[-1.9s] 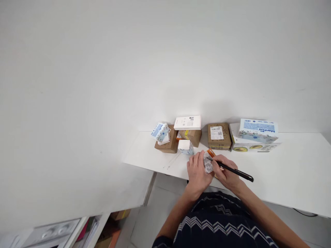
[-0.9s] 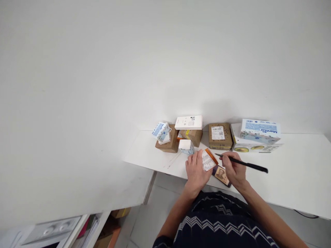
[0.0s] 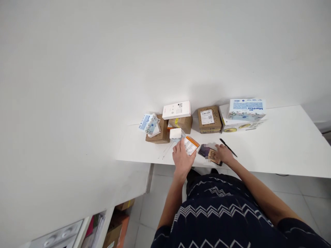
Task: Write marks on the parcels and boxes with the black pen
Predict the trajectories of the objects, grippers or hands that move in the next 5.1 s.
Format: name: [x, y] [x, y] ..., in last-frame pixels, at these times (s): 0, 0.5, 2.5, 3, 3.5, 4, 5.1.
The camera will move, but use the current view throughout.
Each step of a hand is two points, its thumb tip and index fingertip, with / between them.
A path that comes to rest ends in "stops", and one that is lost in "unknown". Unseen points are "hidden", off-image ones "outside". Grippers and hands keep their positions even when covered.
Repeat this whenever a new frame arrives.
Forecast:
smartphone: [210, 154] [210, 154] [205, 164] [211, 157] [214, 163] [225, 161] [216, 152]
small orange and white carton: [191, 145] [187, 147] [189, 143] [184, 146] [198, 134] [209, 115] [213, 111]
left hand: [194, 151]/[183, 138] [190, 152]/[179, 140] [191, 151]/[188, 141] [188, 150]/[179, 140] [198, 130]/[188, 123] [210, 115]/[201, 109] [175, 137]/[169, 137]
right hand: [216, 152]/[216, 147] [210, 160]/[209, 148] [203, 154]/[192, 158] [210, 149]/[203, 152] [211, 151]/[207, 158] [219, 150]/[216, 156] [213, 158]/[210, 152]

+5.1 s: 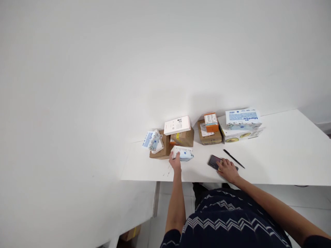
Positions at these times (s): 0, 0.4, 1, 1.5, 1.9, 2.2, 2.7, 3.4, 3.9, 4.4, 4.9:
smartphone: [221, 165] [220, 175] stops
white and blue tissue pack: [183, 154] [183, 157] [196, 159] [194, 160] [190, 162] [194, 167] [198, 162] [184, 170] [185, 170] [188, 165] [184, 168]
left hand: [178, 152]/[173, 151] [169, 155]/[174, 149] [181, 152]/[185, 146] [188, 160]/[181, 149] [194, 165]/[171, 153] [200, 176]/[177, 157] [190, 175]/[181, 158] [173, 163]/[181, 158] [170, 167]/[174, 157] [173, 168]/[174, 157] [186, 169]/[174, 164]
right hand: [220, 171]/[216, 164] [208, 159]/[205, 160] [206, 163]/[203, 154] [202, 169]/[205, 152] [201, 173]/[202, 155] [207, 158]/[197, 161] [211, 158]/[204, 148] [199, 177]/[194, 174] [198, 174]/[194, 161] [202, 174]/[199, 157] [200, 178]/[195, 165]

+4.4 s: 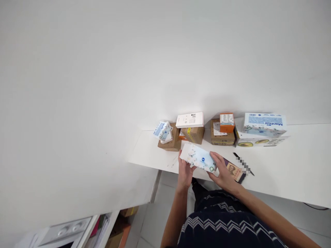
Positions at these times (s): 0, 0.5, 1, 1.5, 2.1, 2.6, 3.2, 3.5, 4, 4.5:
black pen: [244, 163] [244, 163] [244, 163] [245, 163] [230, 152] [224, 158] [229, 152] [241, 153] [245, 157] [245, 157]
smartphone: [233, 170] [233, 170] [233, 170] [233, 170] [233, 170] [233, 170] [233, 170] [233, 170] [229, 168] [224, 169]
white and blue tissue pack: [199, 158] [194, 160] [190, 159] [192, 159] [206, 163] [207, 164] [207, 163] [205, 162] [204, 160] [194, 157]
left hand: [183, 158]/[183, 149] [194, 162]/[183, 155] [197, 165]/[189, 159] [197, 166]/[192, 159] [211, 172]/[194, 154] [213, 174]/[196, 155] [212, 173]/[196, 154] [209, 171]/[194, 153] [208, 168]/[193, 151] [200, 165]/[184, 151]
right hand: [210, 170]/[210, 153] [207, 173]/[204, 159] [230, 158]/[229, 155] [245, 164]/[245, 165] [221, 151]/[218, 151] [212, 157]/[213, 161] [217, 150]/[218, 155] [232, 148]/[234, 152] [229, 159]/[230, 158] [225, 171]/[224, 161]

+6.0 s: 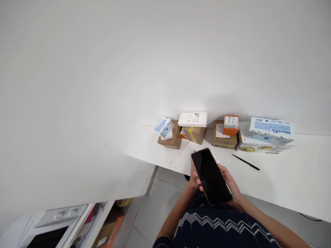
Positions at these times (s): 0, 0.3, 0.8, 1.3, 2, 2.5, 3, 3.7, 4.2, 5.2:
smartphone: [212, 176] [214, 177] [222, 172] stops
white and blue tissue pack: hidden hidden [192, 156] [198, 157] [207, 158] [234, 118] [235, 115] stops
flat white box: [192, 119] [192, 119] [192, 119] [192, 119] [192, 119] [192, 119] [192, 119] [193, 127] [190, 152] [202, 164]
right hand: [213, 164]/[197, 167] [213, 163]/[197, 166] [218, 160]/[209, 159] [218, 174]/[213, 166] [213, 170]/[220, 152] [236, 127]/[250, 114] [226, 128]/[228, 122] [207, 134]/[208, 133] [208, 166]/[206, 167] [216, 164]/[203, 167]

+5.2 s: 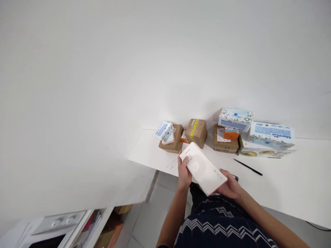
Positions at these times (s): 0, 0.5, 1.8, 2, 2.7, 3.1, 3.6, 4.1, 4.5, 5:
black pen: [248, 167] [248, 167] [248, 167] [248, 167] [248, 167] [248, 167] [248, 167] [246, 170] [229, 158] [231, 172]
flat white box: [203, 169] [198, 166] [200, 161] [199, 162] [194, 162] [196, 160] [195, 160] [196, 159] [203, 164] [209, 167]
left hand: [188, 156]/[181, 151] [181, 155]/[179, 153] [178, 157]/[177, 150] [177, 155]/[178, 150] [183, 155]/[183, 153] [194, 160]/[192, 151] [197, 163]/[187, 152] [198, 163]/[187, 152] [202, 166]/[194, 156] [211, 169]/[199, 157]
right hand: [217, 169]/[205, 172] [216, 173]/[212, 160] [217, 164]/[216, 164] [217, 164]/[217, 167] [211, 168]/[207, 165] [210, 168]/[209, 172] [213, 168]/[212, 170] [245, 169]/[242, 168] [230, 153]/[226, 150] [214, 161]/[211, 159]

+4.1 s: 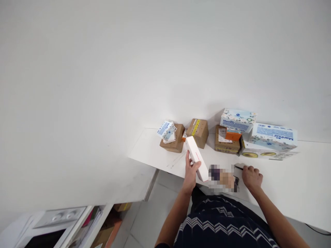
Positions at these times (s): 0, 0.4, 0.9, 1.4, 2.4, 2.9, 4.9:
black pen: [247, 171] [232, 157] [233, 169] [236, 169] [240, 162] [246, 163] [246, 163]
smartphone: [224, 178] [224, 178] [224, 178] [224, 178] [224, 178] hidden [217, 176]
flat white box: [197, 158] [204, 163] [211, 166] [211, 168] [206, 166] [201, 163] hidden
left hand: [199, 162]/[188, 151] [203, 165]/[195, 155] [212, 169]/[200, 156] [215, 170]/[200, 157] [208, 170]/[195, 157] [204, 166]/[191, 156] unknown
right hand: [246, 170]/[243, 169] [232, 153]/[228, 151] [216, 161]/[213, 158] [215, 161]/[216, 163] [226, 157]/[228, 159] unknown

